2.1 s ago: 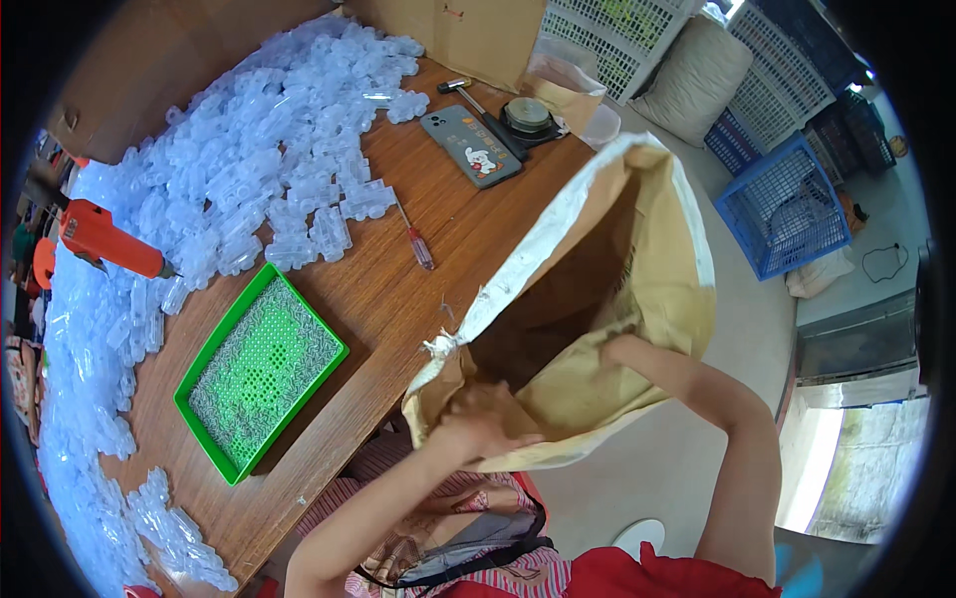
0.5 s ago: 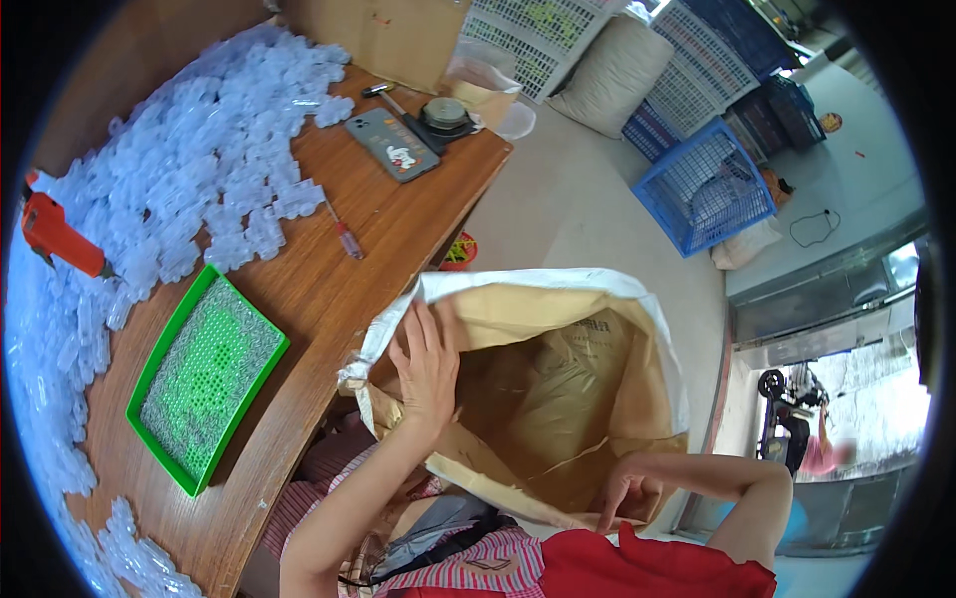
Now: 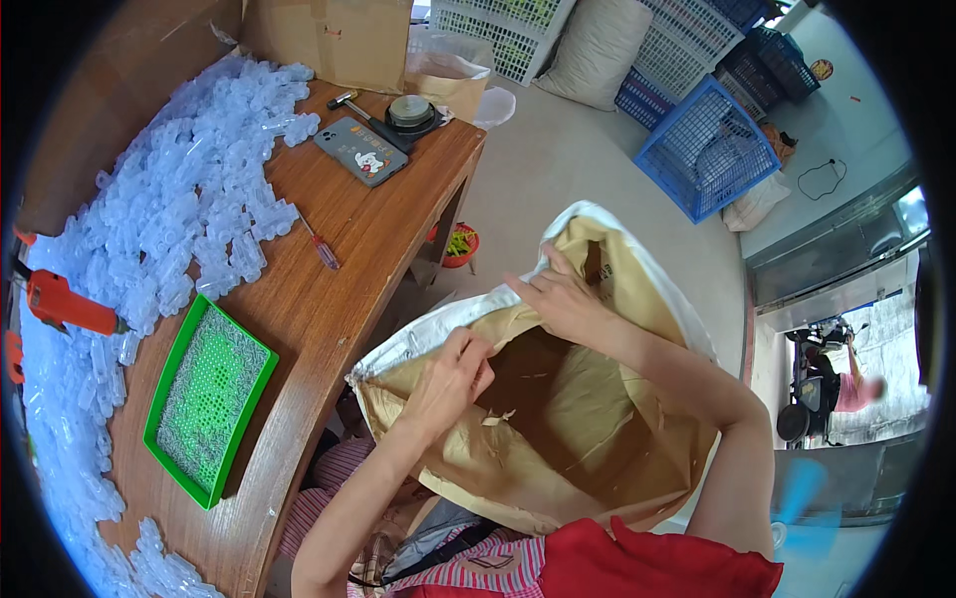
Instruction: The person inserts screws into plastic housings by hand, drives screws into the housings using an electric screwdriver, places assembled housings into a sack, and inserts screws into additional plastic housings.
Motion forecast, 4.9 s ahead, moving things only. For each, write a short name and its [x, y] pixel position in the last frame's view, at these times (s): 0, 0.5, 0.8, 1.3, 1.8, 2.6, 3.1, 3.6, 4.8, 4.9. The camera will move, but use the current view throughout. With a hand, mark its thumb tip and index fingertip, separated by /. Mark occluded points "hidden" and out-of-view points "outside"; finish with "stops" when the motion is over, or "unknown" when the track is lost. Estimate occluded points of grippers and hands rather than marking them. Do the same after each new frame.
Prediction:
white woven sack with brown paper lining: [545, 389] [557, 390] [563, 403] [544, 377] [566, 330] [557, 319] [546, 309] [550, 302] [503, 292] [501, 286]
left hand: [482, 375]/[485, 357] [446, 341]/[439, 288] [465, 347]/[483, 317] [446, 365]/[436, 324] [461, 329]/[465, 287] [435, 276]/[413, 293] [454, 354]/[466, 332] [439, 328]/[473, 333] [373, 356]/[364, 350] [361, 370]/[368, 370]
right hand: [545, 307]/[503, 283] [548, 313]/[555, 319] [580, 289]/[598, 304] [567, 252]/[575, 266] [628, 245]/[632, 229] [587, 352]/[567, 380] [514, 460]/[528, 447] [562, 241]/[541, 201] [474, 354]/[472, 322] [462, 340]/[458, 307]

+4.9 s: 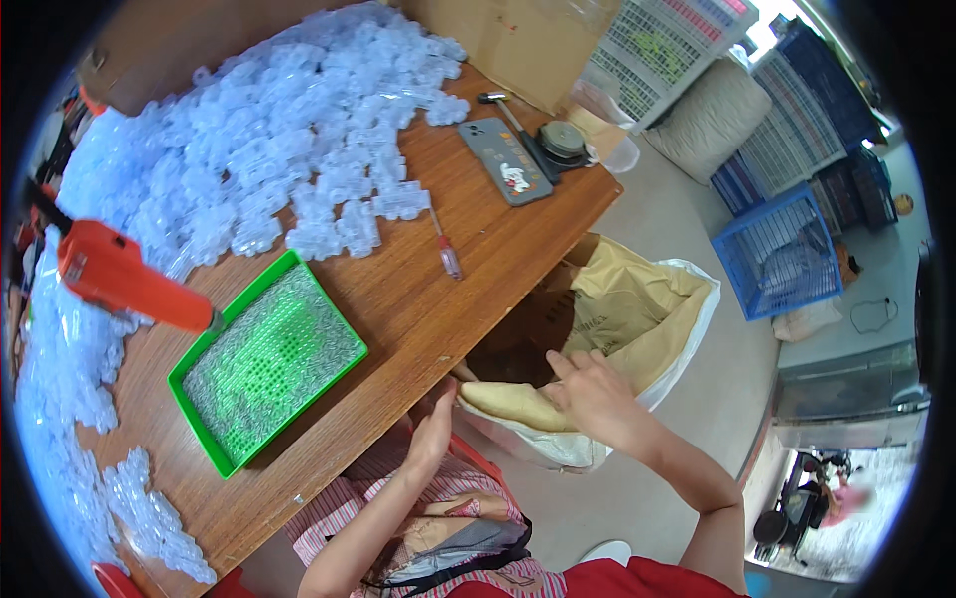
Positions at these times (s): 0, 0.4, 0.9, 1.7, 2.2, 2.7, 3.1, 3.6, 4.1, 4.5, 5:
white woven sack with brown paper lining: [595, 347] [531, 382] stops
translucent plastic housing: hidden hidden hidden [225, 514] [287, 467] [274, 470] [274, 470] [265, 476] [255, 481] stops
translucent plastic housing: hidden [136, 466] [136, 466] [136, 466] [136, 466] [138, 462] [280, 475] [288, 451] [277, 457] stops
translucent plastic housing: hidden hidden [127, 484] [127, 484] [127, 484] [127, 484] [127, 484] [127, 484] [132, 474] [178, 477] [344, 415]
left hand: [426, 379]/[425, 376] [465, 510]/[471, 512] unknown
right hand: [545, 387]/[548, 353] [427, 556]/[389, 491] unknown

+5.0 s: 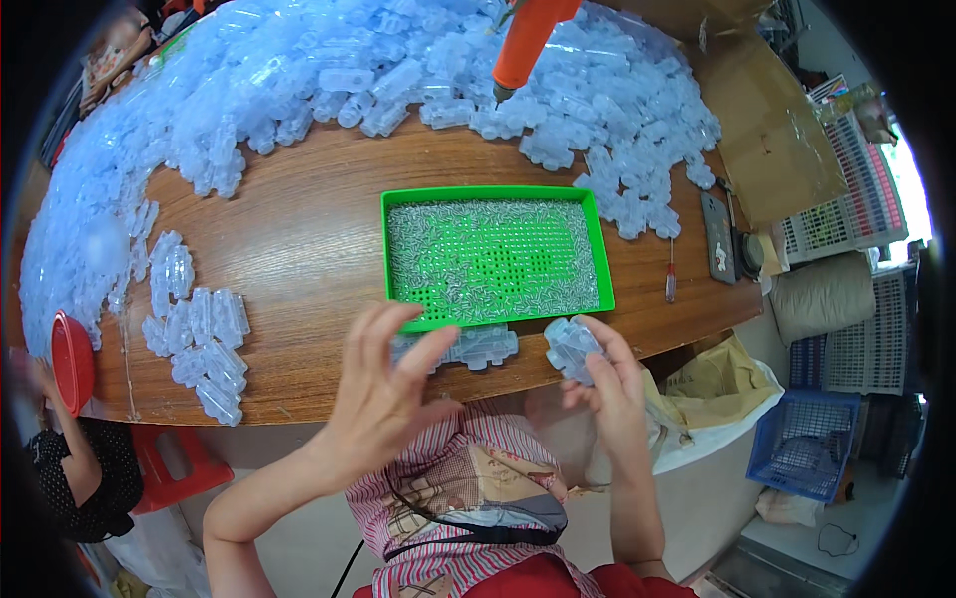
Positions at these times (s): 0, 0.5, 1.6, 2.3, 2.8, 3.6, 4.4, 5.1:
translucent plastic housing: [574, 348] [540, 337] [548, 337] stops
translucent plastic housing: [179, 269] [179, 269] [220, 241] [392, 317] [623, 327] [597, 332] stops
left hand: [445, 407]/[448, 328] [420, 381]/[407, 318] [238, 259]/[221, 218] [381, 331]/[372, 247] outside/[734, 547] [399, 395]/[361, 335] unknown
right hand: [583, 352]/[577, 320] [556, 341]/[576, 319] [608, 326]/[611, 317] [465, 381]/[478, 316] [639, 328]/[644, 321] [618, 332]/[636, 314] [569, 295]/[589, 268] [568, 293]/[577, 276]

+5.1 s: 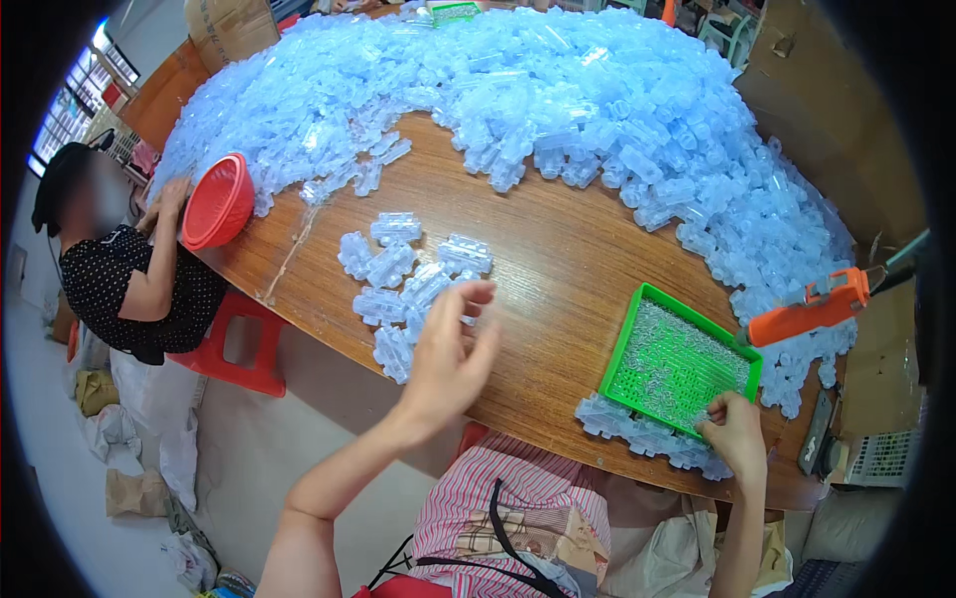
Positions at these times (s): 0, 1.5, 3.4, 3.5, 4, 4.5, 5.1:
handful of small silver screws: hidden [700, 367] [673, 482] [673, 483] [682, 486] stops
left hand: [494, 328]/[488, 293] [677, 331]/[702, 345] [681, 451]/[695, 464] [681, 456]/[693, 469] [687, 462]/[697, 470] [686, 461]/[696, 467] [687, 452]/[706, 465]
right hand: [706, 422]/[717, 412] [700, 376]/[698, 363] [723, 478]/[727, 476] [723, 477]/[727, 475] [722, 475]/[727, 471] [720, 478]/[725, 471] [697, 497]/[708, 488]

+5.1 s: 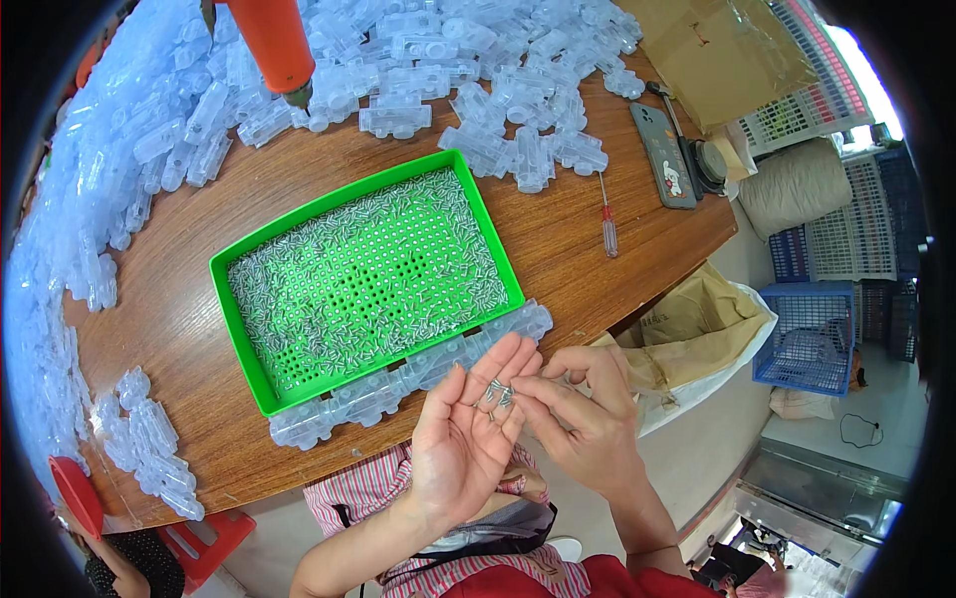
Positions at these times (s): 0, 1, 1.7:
handful of small silver screws: [497, 395] [479, 414] [493, 412]
left hand: [453, 366]/[513, 341] [450, 392]/[491, 367] [445, 381]/[509, 360]
right hand: [527, 398]/[528, 384] [535, 354]/[537, 340] [519, 410]/[502, 387]

